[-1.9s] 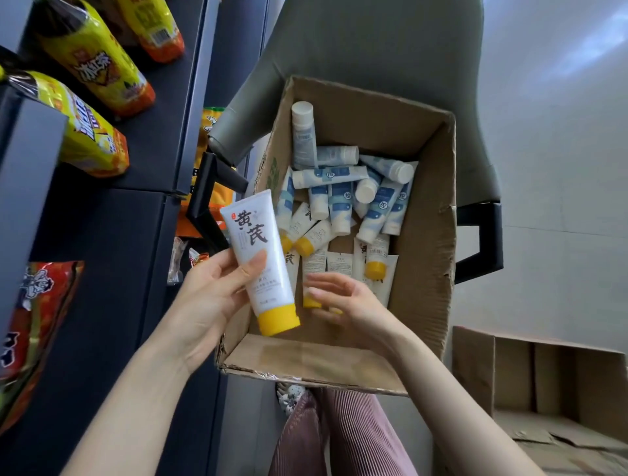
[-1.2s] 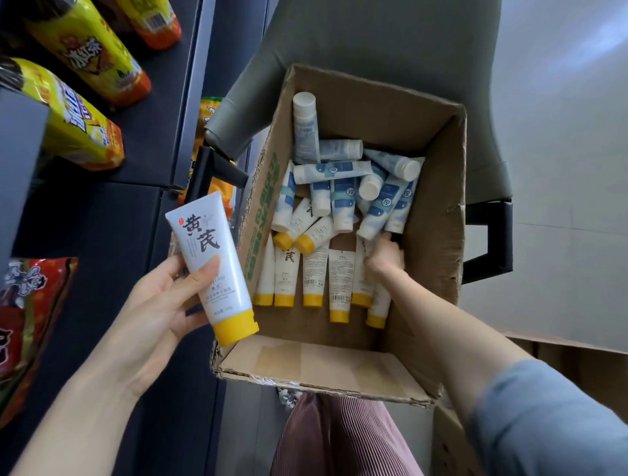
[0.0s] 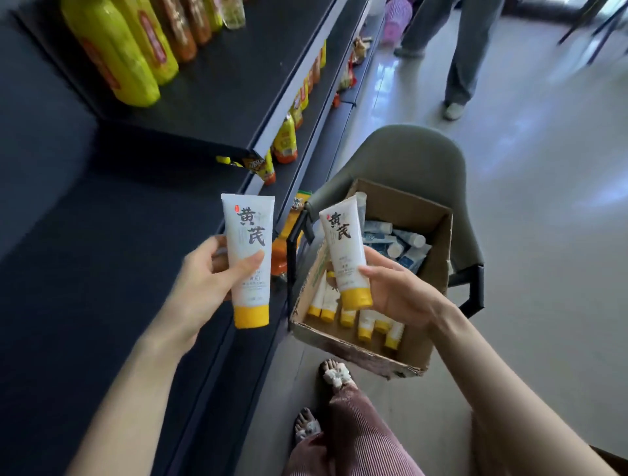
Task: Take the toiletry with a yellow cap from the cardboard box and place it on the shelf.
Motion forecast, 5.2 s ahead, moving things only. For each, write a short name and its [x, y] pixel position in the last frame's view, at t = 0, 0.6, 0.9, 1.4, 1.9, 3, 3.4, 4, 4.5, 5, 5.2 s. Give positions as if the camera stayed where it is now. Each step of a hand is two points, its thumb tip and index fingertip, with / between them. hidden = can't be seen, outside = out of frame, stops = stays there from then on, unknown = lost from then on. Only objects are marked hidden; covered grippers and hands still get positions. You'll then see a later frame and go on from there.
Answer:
white tube with yellow cap: [249, 260] [25, 387] hidden hidden hidden hidden hidden hidden hidden hidden hidden
white tube with yellow cap: [346, 253] [279, 282] [223, 354] hidden hidden hidden hidden hidden hidden hidden hidden
left hand: [258, 256]/[253, 234] [86, 340]/[52, 312] unknown
right hand: [358, 271]/[334, 247] [294, 292]/[256, 260] [250, 360]/[188, 299] unknown

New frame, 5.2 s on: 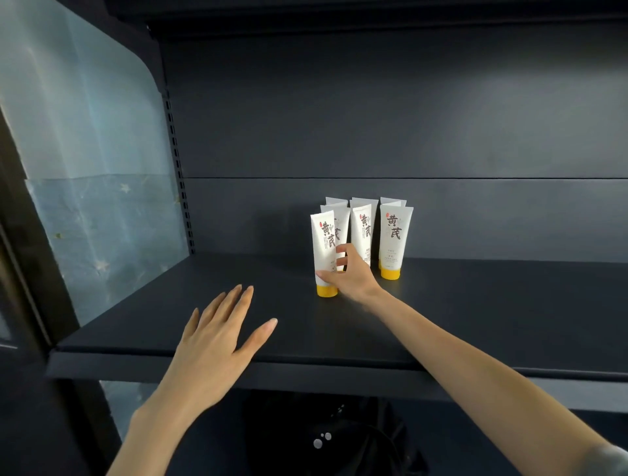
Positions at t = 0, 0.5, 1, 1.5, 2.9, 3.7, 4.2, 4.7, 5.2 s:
left hand: [268, 324]/[247, 276] [232, 337]/[216, 283] [252, 344]/[243, 288] [334, 382]/[313, 312] outside outside outside outside outside
right hand: [317, 271]/[333, 249] [327, 268]/[345, 248] [357, 280]/[373, 257] [528, 385]/[542, 329] unknown

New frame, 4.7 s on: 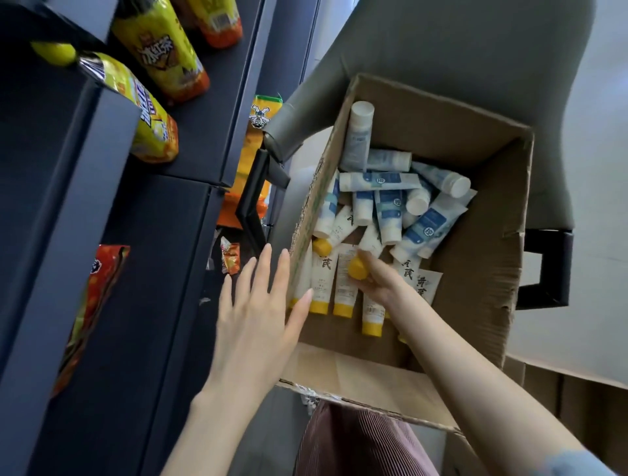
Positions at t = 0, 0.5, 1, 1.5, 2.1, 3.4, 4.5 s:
white tube with yellow cap: [366, 252] [349, 254] [287, 251] [241, 233] [230, 211] hidden hidden
white tube with yellow cap: [336, 232] [336, 232] [336, 232] [336, 232] [335, 230] [309, 410] hidden
left hand: [311, 288]/[283, 243] [331, 271]/[323, 248] [302, 269]/[292, 248] [251, 241]/[247, 225] [236, 219]/[237, 207] unknown
right hand: [354, 250]/[356, 255] [347, 286]/[342, 263] [298, 299]/[308, 275] [345, 246]/[352, 247] [327, 230]/[332, 229] [300, 444]/[312, 342] unknown

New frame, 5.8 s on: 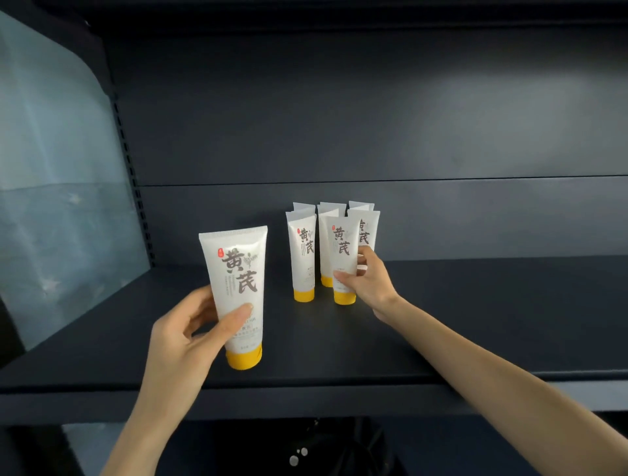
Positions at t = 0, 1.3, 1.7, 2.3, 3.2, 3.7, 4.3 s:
white tube with yellow cap: [238, 297] [352, 240] [380, 239] [385, 234] [364, 253] stops
left hand: [245, 314]/[243, 287] [366, 261]/[351, 245] [393, 260]/[372, 246] [358, 297]/[330, 244] [276, 352]/[248, 291] [277, 376]/[257, 310] outside/[417, 394]
right hand: [333, 271]/[345, 250] [349, 293]/[364, 237] [369, 288]/[386, 234] [368, 264]/[386, 235] [359, 272]/[380, 251] [487, 361]/[502, 309] outside

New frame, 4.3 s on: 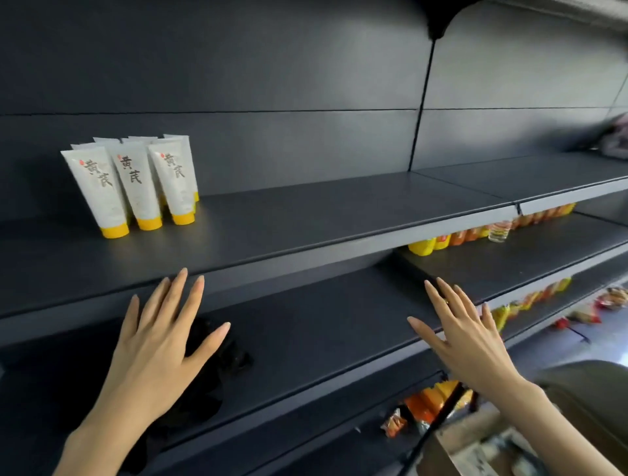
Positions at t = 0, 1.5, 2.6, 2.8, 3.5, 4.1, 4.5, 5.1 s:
white tube with yellow cap: hidden outside outside outside [503, 436] [488, 416] [480, 412] [466, 396]
left hand: [226, 324]/[196, 281] [488, 391]/[479, 372] [488, 430]/[484, 411] [495, 429]/[491, 412] [513, 433]/[511, 426] [499, 418]/[495, 411] [491, 411]/[488, 405] [477, 396]/[474, 389]
right hand: [415, 322]/[430, 276] outside outside outside [514, 447]/[491, 439] [499, 474]/[498, 474] outside outside

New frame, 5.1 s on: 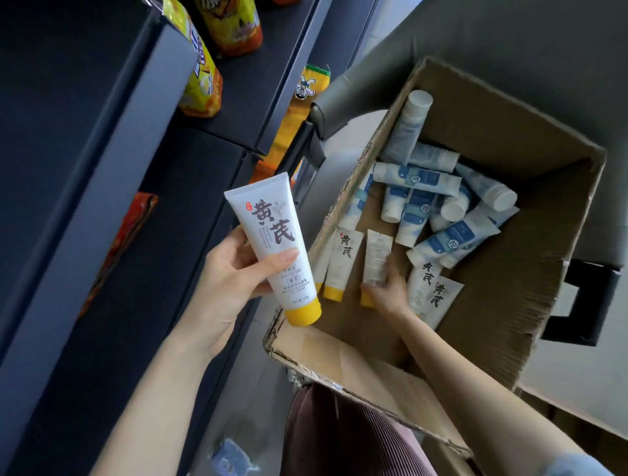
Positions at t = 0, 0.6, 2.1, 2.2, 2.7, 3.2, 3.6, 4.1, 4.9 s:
white tube with yellow cap: [277, 250] [145, 376] hidden hidden hidden hidden hidden hidden hidden
white tube with yellow cap: [375, 267] [333, 282] hidden hidden hidden hidden hidden hidden hidden
left hand: [292, 258]/[286, 227] [146, 430]/[149, 342] unknown
right hand: [363, 284]/[380, 257] [332, 305]/[313, 261] unknown

